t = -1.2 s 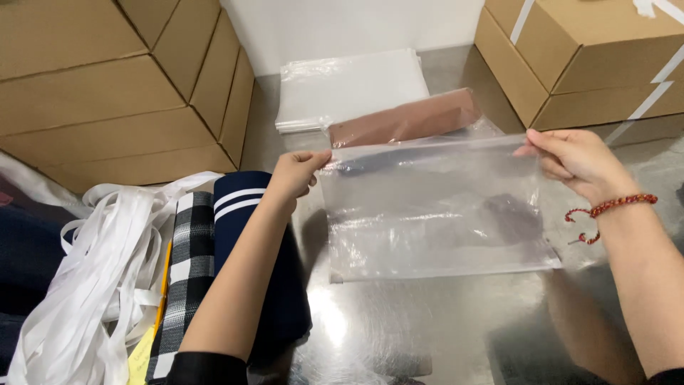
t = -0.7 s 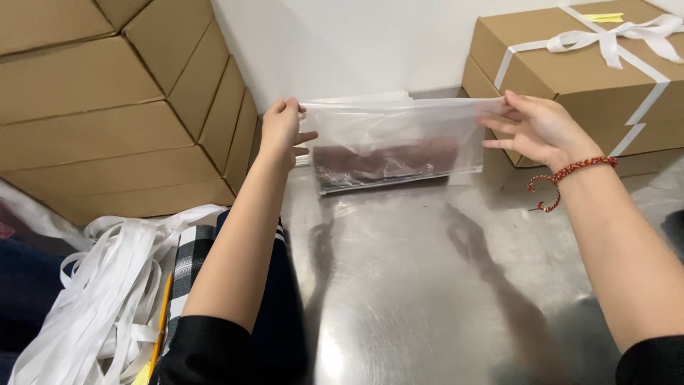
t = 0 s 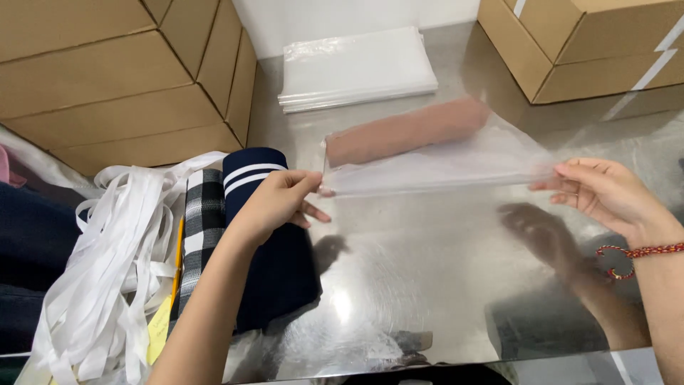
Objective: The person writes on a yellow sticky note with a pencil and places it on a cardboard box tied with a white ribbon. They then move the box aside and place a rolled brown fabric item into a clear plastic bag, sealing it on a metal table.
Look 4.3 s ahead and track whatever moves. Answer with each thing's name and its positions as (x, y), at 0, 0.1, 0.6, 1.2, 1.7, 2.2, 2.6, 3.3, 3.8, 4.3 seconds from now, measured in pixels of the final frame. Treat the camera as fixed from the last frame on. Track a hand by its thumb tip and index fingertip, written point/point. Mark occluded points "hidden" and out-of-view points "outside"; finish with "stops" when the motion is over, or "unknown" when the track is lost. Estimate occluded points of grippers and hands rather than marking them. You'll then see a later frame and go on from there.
clear plastic bag: (427, 156) (426, 170) (424, 180) (419, 167) (420, 165) (423, 181) (424, 183) (429, 197) (434, 197) (432, 186)
rolled brown fabric: (406, 133) (408, 137) (405, 143) (405, 131) (407, 127) (414, 147) (414, 151) (424, 164) stops
left hand: (317, 176)/(324, 195) (323, 196)/(323, 224) (324, 138)/(310, 168) (335, 139)/(330, 150) (330, 128)/(319, 136) (340, 146)/(317, 145) (339, 148)/(317, 146) (327, 209)/(330, 219) (344, 238)/(338, 248) (431, 206)/(426, 161)
right hand: (563, 168)/(556, 178) (556, 192)/(546, 199) (517, 140)/(515, 153) (483, 116)/(477, 111) (496, 116)/(486, 107) (499, 133)/(486, 128) (499, 135)/(491, 132) (534, 191)/(528, 203) (546, 220)/(561, 228) (456, 175)/(462, 131)

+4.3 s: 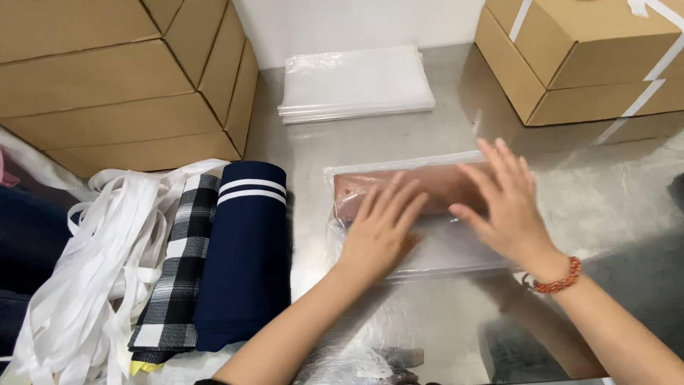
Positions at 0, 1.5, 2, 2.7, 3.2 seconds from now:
clear plastic bag: (427, 217) (426, 221) (421, 221) (421, 234) (405, 236)
rolled brown fabric: (422, 190) (424, 192) (420, 193) (420, 205) (395, 204)
left hand: (426, 236)/(423, 191) (425, 215)/(432, 176) (402, 212)/(386, 176) (397, 241)/(374, 186) (364, 215)/(349, 169)
right hand: (452, 207)/(460, 163) (427, 208)/(433, 170) (426, 213)/(436, 173) (436, 239)/(447, 185) (407, 208)/(413, 155)

